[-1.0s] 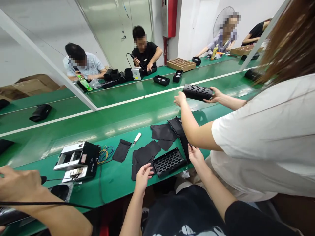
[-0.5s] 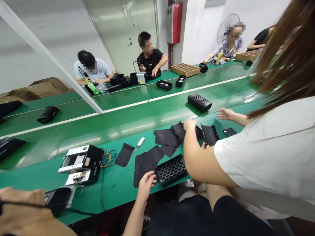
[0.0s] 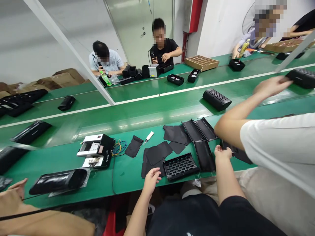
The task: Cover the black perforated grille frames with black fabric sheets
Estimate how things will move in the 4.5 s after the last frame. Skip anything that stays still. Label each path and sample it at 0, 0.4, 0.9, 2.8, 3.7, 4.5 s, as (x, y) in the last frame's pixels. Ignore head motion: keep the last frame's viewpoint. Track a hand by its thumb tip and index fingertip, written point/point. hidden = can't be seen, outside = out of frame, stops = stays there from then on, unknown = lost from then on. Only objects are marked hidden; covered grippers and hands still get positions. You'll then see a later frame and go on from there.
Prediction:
black fabric sheet: (158, 153) (158, 153) (158, 153) (165, 146) (170, 147) (181, 138)
left hand: (159, 173)/(159, 169) (153, 168)/(151, 165) (153, 161)/(150, 159) (162, 145)/(159, 147) (158, 150)/(155, 151) (156, 154)/(150, 149)
right hand: (226, 142)/(223, 140) (228, 147)/(226, 145) (184, 152)/(184, 147) (162, 146)/(161, 146) (185, 140)/(184, 143) (191, 140)/(188, 139)

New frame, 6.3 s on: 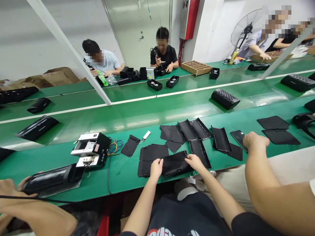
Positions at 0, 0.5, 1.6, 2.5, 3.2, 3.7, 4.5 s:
black perforated grille frame: (176, 166) (175, 165) (170, 160) (168, 158) (186, 143) (197, 149) (205, 153)
black fabric sheet: (175, 163) (175, 165) (170, 161) (169, 158) (187, 142) (197, 149) (205, 153)
left hand: (163, 160)/(162, 166) (164, 168)/(161, 166) (157, 164)/(153, 159) (154, 158)/(152, 155) (167, 159)/(166, 157) (190, 152)/(187, 151) (184, 151)/(184, 154)
right hand: (186, 160)/(188, 162) (186, 159)/(187, 157) (183, 156)/(185, 152) (185, 153)/(184, 154) (199, 152)/(199, 154) (204, 161)/(206, 163) (209, 167)/(212, 170)

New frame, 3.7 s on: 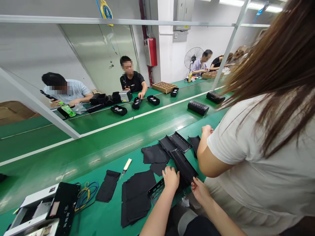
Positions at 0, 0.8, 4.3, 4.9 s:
black perforated grille frame: (184, 166) (192, 168) (196, 161) (196, 161)
black fabric sheet: (184, 166) (192, 168) (196, 161) (196, 161)
right hand: (193, 178)/(196, 179) (199, 183)/(202, 186) unknown

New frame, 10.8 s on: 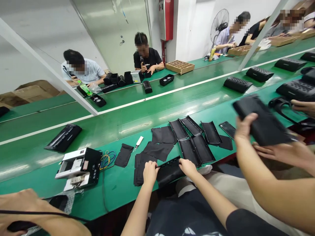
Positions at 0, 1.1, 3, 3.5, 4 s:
black perforated grille frame: (170, 172) (168, 168) (205, 153) (205, 153) hidden
black fabric sheet: (170, 172) (168, 168) (205, 153) (205, 153) hidden
left hand: (158, 168)/(158, 168) (153, 170)/(150, 165) unknown

